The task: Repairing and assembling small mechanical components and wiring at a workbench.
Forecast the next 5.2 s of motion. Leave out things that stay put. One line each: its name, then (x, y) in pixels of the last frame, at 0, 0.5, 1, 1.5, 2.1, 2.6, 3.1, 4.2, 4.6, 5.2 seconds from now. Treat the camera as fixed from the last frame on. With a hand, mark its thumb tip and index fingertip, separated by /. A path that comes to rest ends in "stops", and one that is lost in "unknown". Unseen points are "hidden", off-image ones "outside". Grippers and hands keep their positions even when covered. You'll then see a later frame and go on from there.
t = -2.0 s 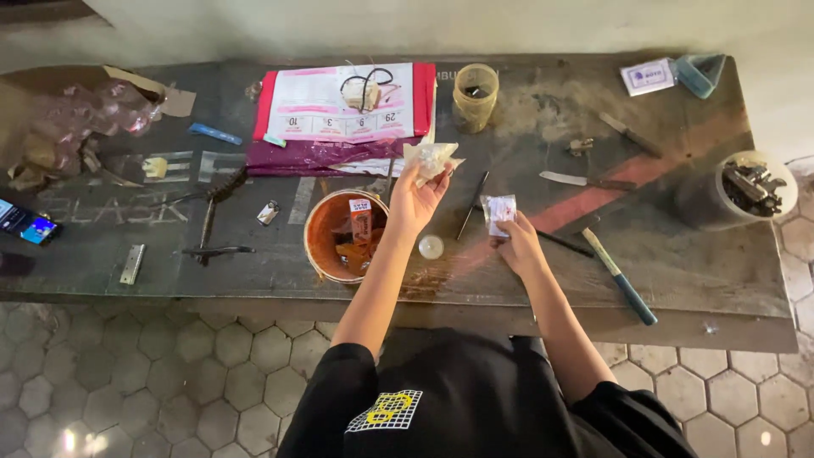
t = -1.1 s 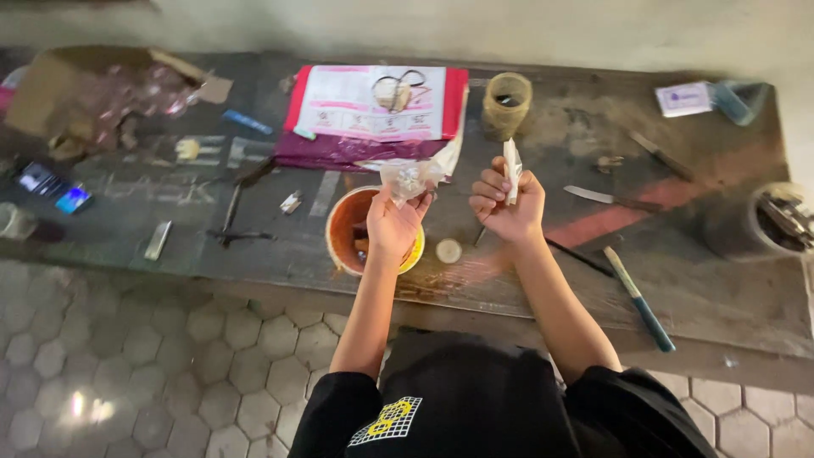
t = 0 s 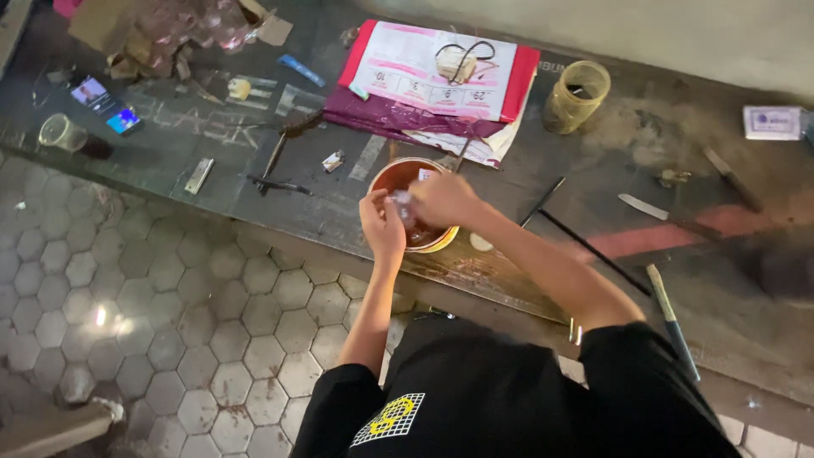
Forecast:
small round clear disc: (481, 240) (481, 240) (499, 202) (527, 144) (469, 153) hidden hidden hidden hidden hidden
small brass metal block: (673, 177) (673, 177) (673, 177) (673, 177) (673, 177) (673, 177) (673, 177) (673, 177) (677, 154) (676, 140)
orange and yellow bucket: (415, 205) (409, 206) (412, 209) (404, 214) (404, 210) (405, 207) (403, 205) (456, 221) (473, 216) (506, 215)
left hand: (388, 198)/(385, 190) (399, 201)/(394, 195) (405, 205)/(400, 201) (416, 214)/(399, 203) (417, 211)/(403, 206) (388, 199)/(388, 191) (402, 206)/(402, 201) (433, 221)/(425, 219) (425, 213)/(418, 211) (452, 213)/(445, 212)
right hand: (411, 202)/(421, 197) (499, 194)/(506, 185) (477, 211)/(481, 206) (554, 134)/(531, 116) (454, 175)/(471, 127) (398, 217)/(396, 198) (470, 202)/(476, 185) (726, 216)/(734, 212) (682, 161)/(690, 143) (680, 143)/(671, 144)

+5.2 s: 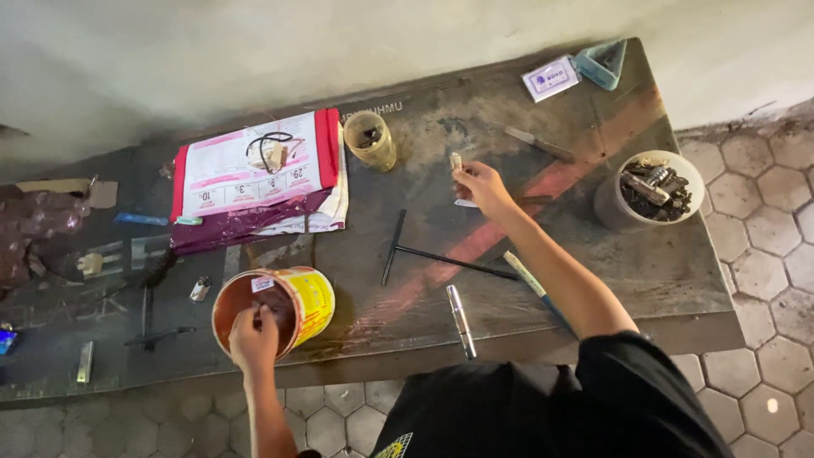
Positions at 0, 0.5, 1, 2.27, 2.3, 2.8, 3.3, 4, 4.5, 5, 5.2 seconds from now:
small brass metal block: (458, 165) (389, 190) (396, 221) (406, 264) (406, 264) (415, 265) (353, 265) (237, 270) hidden hidden hidden
dark-handled screwdriver: (309, 239) (309, 239) (309, 239) (309, 239) (309, 239) (309, 239) (309, 239) (309, 239) (309, 239) (309, 239) (309, 221)
orange and yellow bucket: (272, 313) (227, 388) (227, 388) (227, 388) (227, 388) (227, 388) (227, 388) (227, 388) (130, 334) (167, 319) (180, 312)
left hand: (265, 306)/(261, 307) (366, 191)/(383, 181) (381, 206)/(402, 192) (397, 272)/(397, 236) (398, 274)/(396, 239) (429, 289)/(403, 258) (365, 278)/(339, 256) (245, 272)/(220, 259) (236, 291)/(197, 267) (253, 294)/(211, 265) (256, 294)/(216, 264)
right hand: (456, 170)/(454, 170) (392, 210)/(396, 186) (407, 252)/(403, 228) (409, 289)/(422, 273) (410, 289)/(422, 271) (415, 269)/(423, 255) (368, 277)/(372, 241) (317, 272)/(320, 251) (396, 223)/(401, 225) (303, 219)/(306, 220) (301, 213)/(304, 215)

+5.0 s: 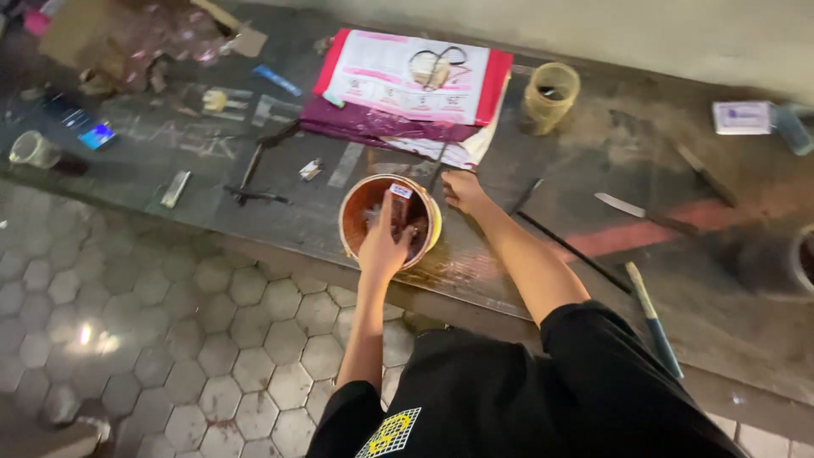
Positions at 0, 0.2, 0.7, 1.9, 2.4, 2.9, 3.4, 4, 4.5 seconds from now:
dark-handled screwdriver: (438, 168) (442, 173) (448, 165) hidden outside hidden outside outside (364, 308)
orange and yellow bucket: (389, 223) (395, 219) (406, 229) (405, 254) stops
left hand: (412, 228)/(385, 187) (415, 229)/(390, 188) (419, 239)/(397, 199) (507, 210)/(500, 189) (557, 221)/(551, 206) (516, 223)/(518, 204) (444, 199)/(443, 190) (427, 215)/(422, 211) (408, 196)/(404, 190)
right hand: (442, 173)/(441, 175) (437, 167)/(438, 170) (433, 171)/(436, 180) (542, 178)/(544, 170) (556, 189)/(542, 178) (542, 207)/(550, 173) (512, 195)/(514, 185) (452, 216)/(449, 206) (425, 229)/(430, 222)

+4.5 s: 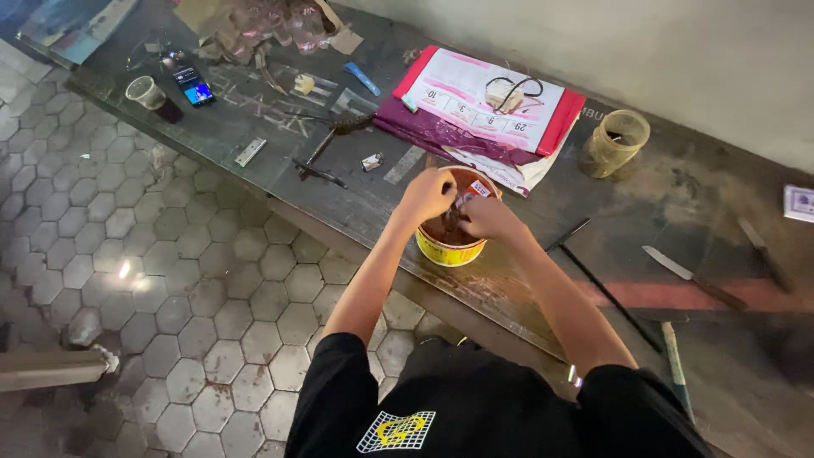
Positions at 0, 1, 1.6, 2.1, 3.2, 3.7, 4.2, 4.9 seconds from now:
hammer with blue grip: (677, 371) (677, 371) (654, 347) (700, 272) (749, 203) (719, 238) (669, 323) (707, 321)
black T-handle wrench: (600, 288) (600, 288) (570, 275) (571, 270) (569, 269) (572, 266) (576, 275) (626, 262)
left hand: (455, 187)/(452, 181) (533, 196)/(532, 189) (533, 250)/(527, 228) (534, 245)/(530, 222) (535, 248)/(530, 225) (528, 244)/(527, 223) (524, 244)/(524, 233) (594, 229)/(585, 236)
right hand: (460, 223)/(466, 219) (610, 254)/(617, 247) (639, 346)/(651, 343) (704, 253)/(671, 250) (704, 198)/(712, 198) (696, 237)/(688, 241) (655, 317)/(665, 323) (708, 293)/(695, 301)

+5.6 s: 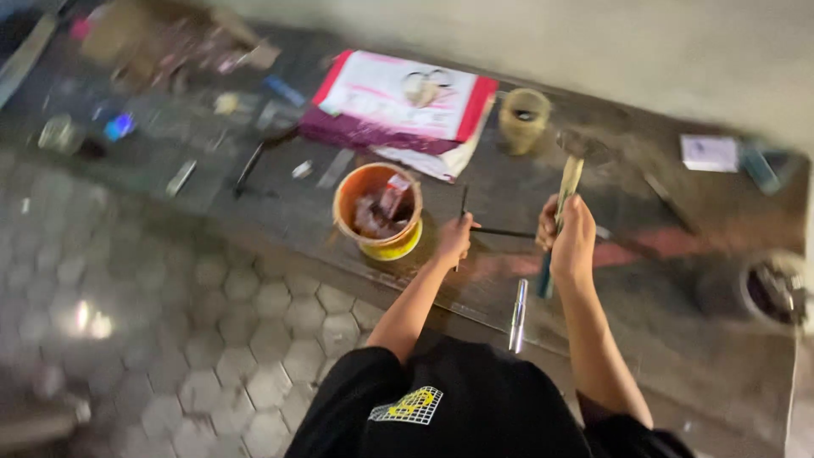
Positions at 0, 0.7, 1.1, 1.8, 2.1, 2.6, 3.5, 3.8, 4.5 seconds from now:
hammer with blue grip: (562, 214) (389, 143) (374, 150) (377, 168) (367, 184) stops
chrome tube socket: (519, 316) (519, 316) (519, 316) (519, 316) (519, 316) (514, 321) (576, 208) (601, 201) (625, 236)
black T-handle wrench: (505, 233) (506, 234) (477, 232) (474, 237) (509, 236) (487, 241) stops
left hand: (467, 209)/(477, 223) (450, 212)/(445, 222) (451, 227)/(447, 223) (460, 227)/(467, 234) (456, 225)/(457, 228) (445, 227)/(447, 235) (430, 229)/(430, 236) stops
right hand: (578, 196)/(549, 211) (412, 164)/(408, 160) (388, 172)/(390, 171) (374, 208)/(381, 198) (418, 188)/(419, 172) (508, 322)/(520, 322) (566, 206)/(581, 193) (574, 207)/(600, 191) (655, 223)/(611, 229)

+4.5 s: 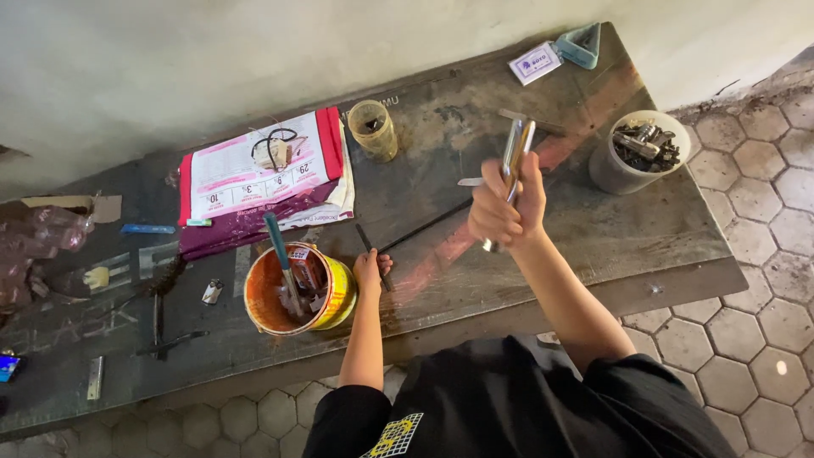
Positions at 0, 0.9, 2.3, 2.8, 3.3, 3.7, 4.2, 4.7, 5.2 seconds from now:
chrome tube socket: (509, 182) (462, 207) (290, 241) (283, 259) (272, 281) stops
black T-handle wrench: (422, 228) (416, 230) (440, 229) (434, 229) (428, 217) (406, 212) (400, 211) (422, 195) (452, 171)
left hand: (373, 243)/(377, 248) (372, 242)/(376, 245) (409, 236)/(409, 232) (411, 237)/(403, 224) (417, 209)/(409, 215) (383, 196)/(374, 199) (341, 189)/(348, 203) (356, 188)/(378, 199) (330, 188)/(379, 182)
right hand: (531, 154)/(499, 178) (453, 210)/(467, 202) (295, 244)/(299, 241) (308, 223)/(303, 214) (435, 225)/(427, 213) (432, 220)/(435, 209) (450, 223)/(451, 204) (479, 183)/(482, 166) (549, 133)/(558, 114)

